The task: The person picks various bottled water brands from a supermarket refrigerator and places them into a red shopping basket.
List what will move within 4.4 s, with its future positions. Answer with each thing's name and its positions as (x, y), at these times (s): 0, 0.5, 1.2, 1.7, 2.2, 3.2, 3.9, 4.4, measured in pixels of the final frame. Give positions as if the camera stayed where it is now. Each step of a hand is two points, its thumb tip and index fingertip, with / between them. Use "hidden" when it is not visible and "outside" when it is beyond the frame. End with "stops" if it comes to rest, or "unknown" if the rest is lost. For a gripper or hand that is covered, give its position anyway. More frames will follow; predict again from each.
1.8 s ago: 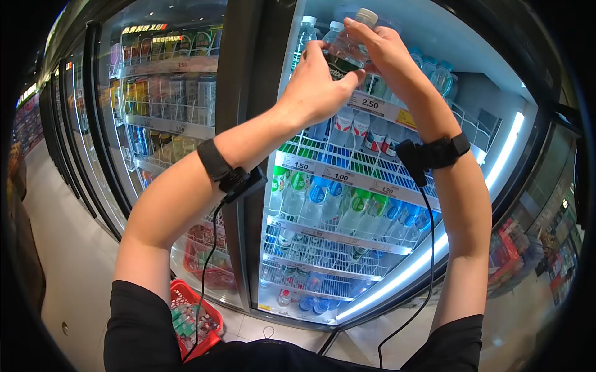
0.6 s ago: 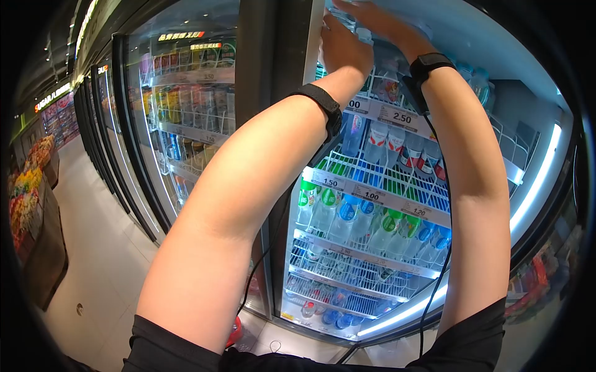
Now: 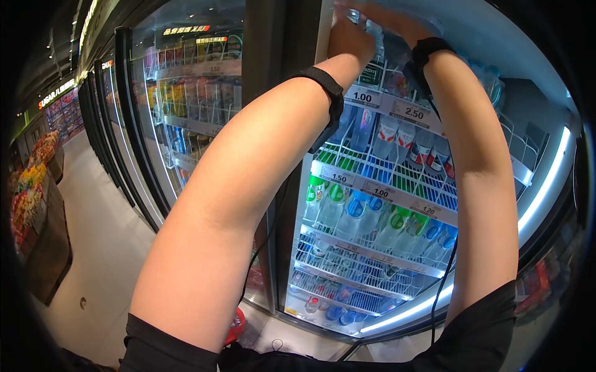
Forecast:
white-capped water bottle with dark green label: (352, 16) (349, 17) (351, 23) (341, 34) (339, 47) hidden hidden hidden
left hand: (369, 27)/(341, 7) (363, 26)/(343, 7) (373, 35)/(337, 15) (361, 40)/(349, 34) (374, 57)/(346, 44) (217, 315)/(217, 314) (198, 333)/(198, 337) (198, 332)/(198, 334)
right hand: (329, 6)/(332, 6) (315, 13)/(319, 14) (338, 16)/(346, 19) (342, 31)/(350, 26) (340, 22)/(357, 17) (277, 329)/(281, 321) (232, 313)/(235, 308) (220, 306)/(223, 308)

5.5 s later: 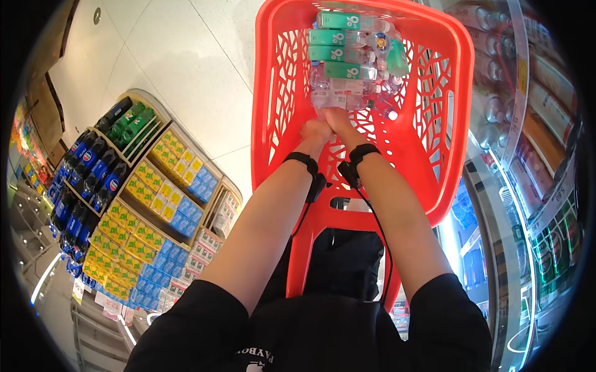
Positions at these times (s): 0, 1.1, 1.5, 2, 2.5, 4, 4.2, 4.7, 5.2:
small Watsons water bottle with purple lettering: (321, 100) (381, 161) outside outside outside outside outside hidden hidden
left hand: (333, 118)/(317, 124) (378, 110)/(395, 123) outside outside outside outside outside outside unknown
right hand: (319, 106)/(324, 110) (403, 169)/(414, 163) unknown

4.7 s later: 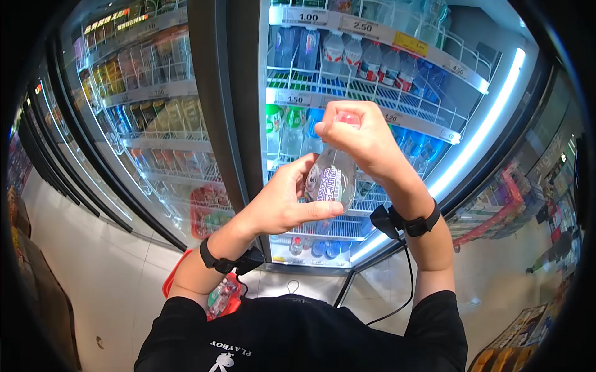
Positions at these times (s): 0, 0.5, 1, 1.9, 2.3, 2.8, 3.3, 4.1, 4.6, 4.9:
small Watsons water bottle with purple lettering: (333, 169) (365, 73) outside outside outside (342, 5) (340, 10) (306, 23) hidden hidden
left hand: (338, 207)/(334, 173) (385, 94)/(376, 79) (391, 23)/outside outside outside outside outside (294, 187)/(284, 180) (190, 299)/(186, 299) (178, 309)/(179, 312)
right hand: (309, 126)/(325, 141) (368, 35)/(364, 44) outside outside outside outside outside (314, 170)/(307, 155) (218, 270)/(220, 267) (206, 267)/(209, 270)

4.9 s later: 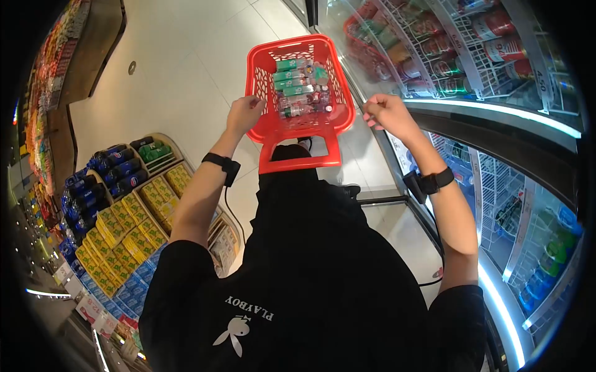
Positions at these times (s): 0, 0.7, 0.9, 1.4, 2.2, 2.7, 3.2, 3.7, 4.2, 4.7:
small Watsons water bottle with blue police puppy label: (308, 71) (308, 71) (308, 71) (315, 72) (304, 90) (325, 75) (476, 274) outside outside hidden
left hand: (267, 98)/(263, 100) (297, 73)/(294, 76) (306, 62)/(303, 60) (314, 71)/(315, 62) (302, 75)/(294, 84) (312, 56)/(317, 69) (444, 286)/(468, 238) (485, 364)/(486, 345) outside/(494, 354) outside/(492, 369)
right hand: (368, 102)/(365, 105) (311, 82)/(309, 85) (318, 78)/(316, 81) (313, 78)/(311, 78) (312, 85)/(314, 90) (334, 65)/(340, 65) (496, 272)/(499, 264) unknown

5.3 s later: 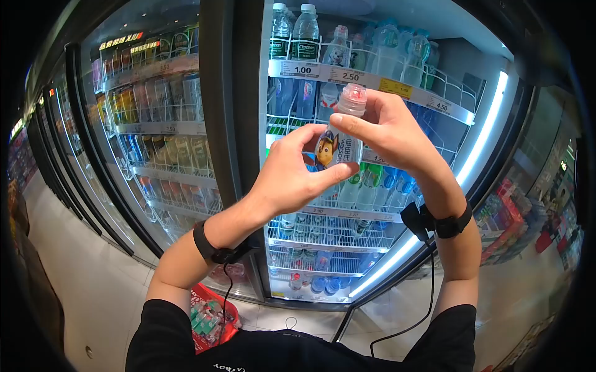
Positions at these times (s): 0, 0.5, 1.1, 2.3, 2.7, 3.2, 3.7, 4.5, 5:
small Watsons water bottle with blue police puppy label: (341, 138) (355, 26) (351, 24) (340, 41) (342, 47) (343, 50) hidden hidden hidden
left hand: (353, 167)/(336, 138) (369, 41)/(338, 32) (363, 35)/(331, 33) (343, 42)/(336, 28) (346, 46)/(331, 41) (346, 40)/(339, 35) (348, 49)/(346, 34) (243, 305)/(239, 301) (200, 337)/(199, 340)
right hand: (334, 116)/(339, 118) (350, 3)/(351, 10) (344, 13)/(337, 11) (333, 26)/(327, 27) (333, 38)/(328, 37) (336, 33)/(336, 29) (348, 32)/(355, 29) (276, 295)/(279, 289) (253, 305)/(256, 303)

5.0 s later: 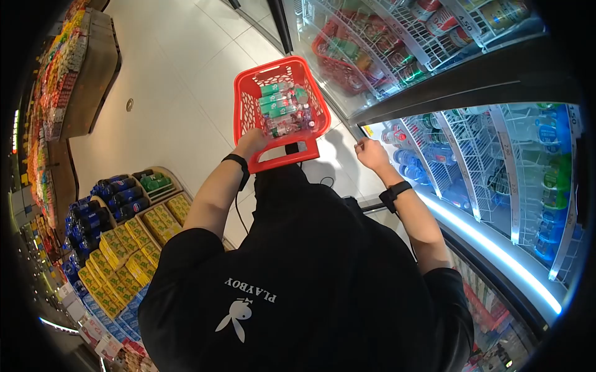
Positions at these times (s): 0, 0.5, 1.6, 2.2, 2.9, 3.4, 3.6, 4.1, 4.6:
green-capped Nongfu Spring water bottle: (284, 129) (284, 129) (285, 130) (286, 132) (286, 121) (299, 87) (328, 86) (450, 209) (507, 283)
left hand: (268, 134)/(263, 136) (258, 126)/(255, 130) (270, 131)/(274, 137) (271, 131)/(271, 136) (270, 118)/(267, 125) (279, 90)/(288, 94) (294, 86)/(302, 94) (408, 163)/(400, 180) (455, 262)/(468, 238)
right hand: (357, 145)/(360, 143) (306, 112)/(309, 112) (300, 123)/(301, 127) (294, 129)/(301, 130) (300, 117)/(305, 120) (314, 80)/(322, 80) (350, 73)/(359, 75) (503, 197)/(502, 194) unknown

